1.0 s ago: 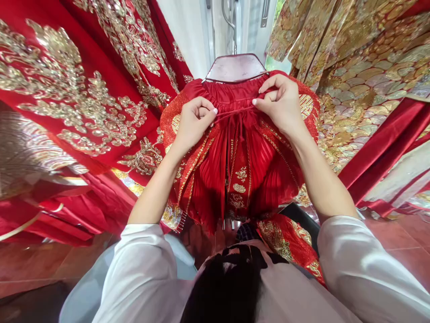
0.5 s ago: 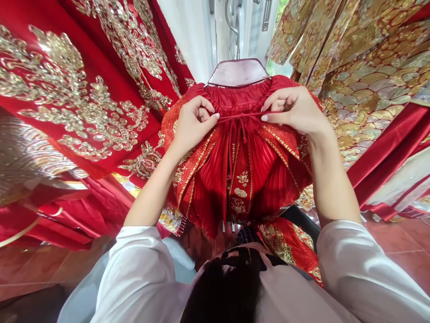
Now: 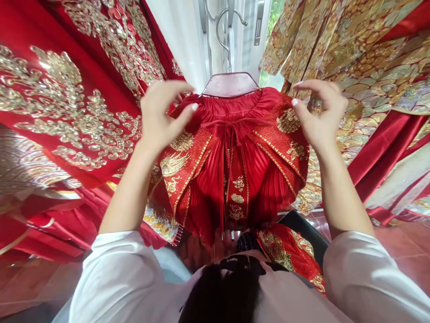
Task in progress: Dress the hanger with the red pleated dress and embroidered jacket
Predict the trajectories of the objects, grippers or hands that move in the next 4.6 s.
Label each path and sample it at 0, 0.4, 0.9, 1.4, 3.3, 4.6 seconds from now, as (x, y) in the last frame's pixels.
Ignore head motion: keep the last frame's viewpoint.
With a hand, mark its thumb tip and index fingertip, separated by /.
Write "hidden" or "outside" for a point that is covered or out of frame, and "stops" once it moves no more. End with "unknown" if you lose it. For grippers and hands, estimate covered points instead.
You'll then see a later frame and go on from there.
red pleated dress: (232, 161) (236, 155) (234, 154) (235, 151) stops
red and gold embroidered jacket: (289, 251) (289, 251) (289, 251) (289, 251) (228, 232) (177, 228)
left hand: (200, 106)/(195, 91) (190, 97)/(178, 116) (183, 88)/(189, 114) unknown
right hand: (288, 101)/(289, 92) (303, 94)/(300, 113) (280, 95)/(299, 104) (299, 182)/(294, 176) (231, 222)/(231, 218) (217, 179)/(220, 181)

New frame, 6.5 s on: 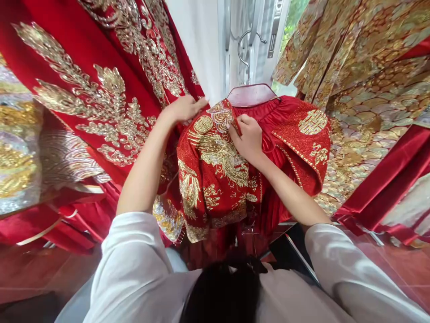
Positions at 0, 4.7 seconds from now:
red and gold embroidered jacket: (216, 170) (244, 160)
left hand: (209, 103)/(201, 112) (262, 165)/(265, 169)
right hand: (226, 124)/(228, 133) (264, 185)/(256, 173)

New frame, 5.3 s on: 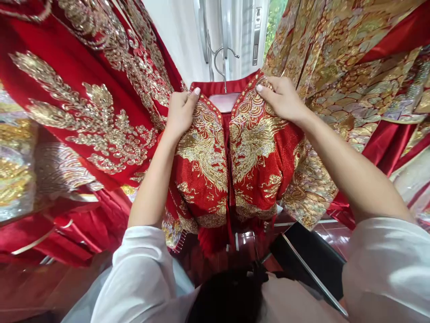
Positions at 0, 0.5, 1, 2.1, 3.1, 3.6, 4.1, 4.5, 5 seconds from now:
red and gold embroidered jacket: (230, 161) (230, 161) (230, 161) (235, 162) (234, 153) (237, 152) (236, 155) stops
left hand: (201, 88)/(190, 109) (203, 110)/(199, 122) (208, 102)/(203, 116) (219, 197)/(208, 188) (227, 224)/(227, 221) (217, 225)/(216, 223) (232, 228)/(229, 231) (238, 229)/(235, 231) (240, 225)/(237, 224)
right hand: (257, 89)/(264, 100) (260, 103)/(256, 111) unknown

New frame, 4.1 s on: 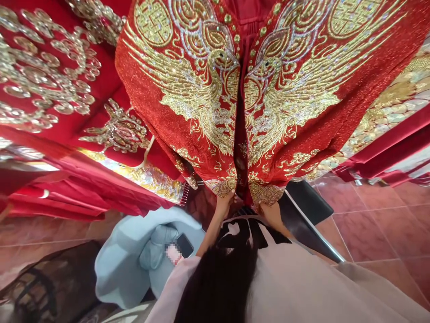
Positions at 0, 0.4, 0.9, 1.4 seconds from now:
left hand: (236, 191)/(232, 192) (243, 192)/(239, 192) (245, 188)/(240, 186) unknown
right hand: (259, 201)/(260, 201) (247, 196)/(252, 194) (248, 194)/(252, 193) (245, 191)/(250, 192)

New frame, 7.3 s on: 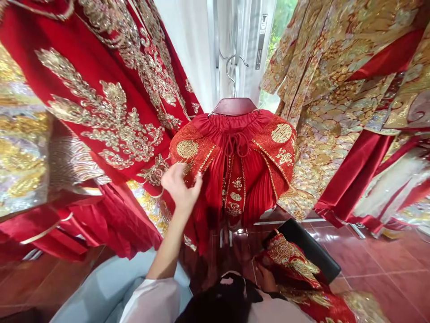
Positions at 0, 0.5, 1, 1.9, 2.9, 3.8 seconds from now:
red pleated dress: (234, 170) (235, 170) (236, 175) (238, 187) (238, 181) (237, 189)
left hand: (201, 175)/(189, 167) (225, 167)/(224, 169) (231, 206)/(224, 207) (230, 175)/(232, 171) (225, 178)/(226, 182) (173, 119)/(172, 128)
right hand: (255, 265)/(251, 264) (253, 259)/(250, 258) (248, 154)/(239, 147) (245, 177)/(241, 174) (235, 190)/(234, 196) (284, 115)/(285, 126)

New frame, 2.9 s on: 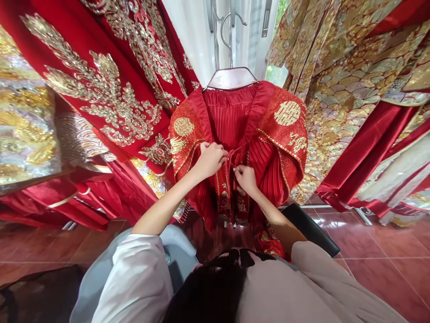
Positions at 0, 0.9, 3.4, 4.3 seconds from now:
red pleated dress: (236, 161) (233, 166) (237, 180) (226, 164)
left hand: (223, 157)/(225, 162) (166, 93)/(167, 104) (184, 134)/(185, 134) (214, 123)/(215, 119)
right hand: (234, 171)/(234, 177) (285, 86)/(287, 100) (318, 82)/(323, 101) (290, 100)/(292, 121)

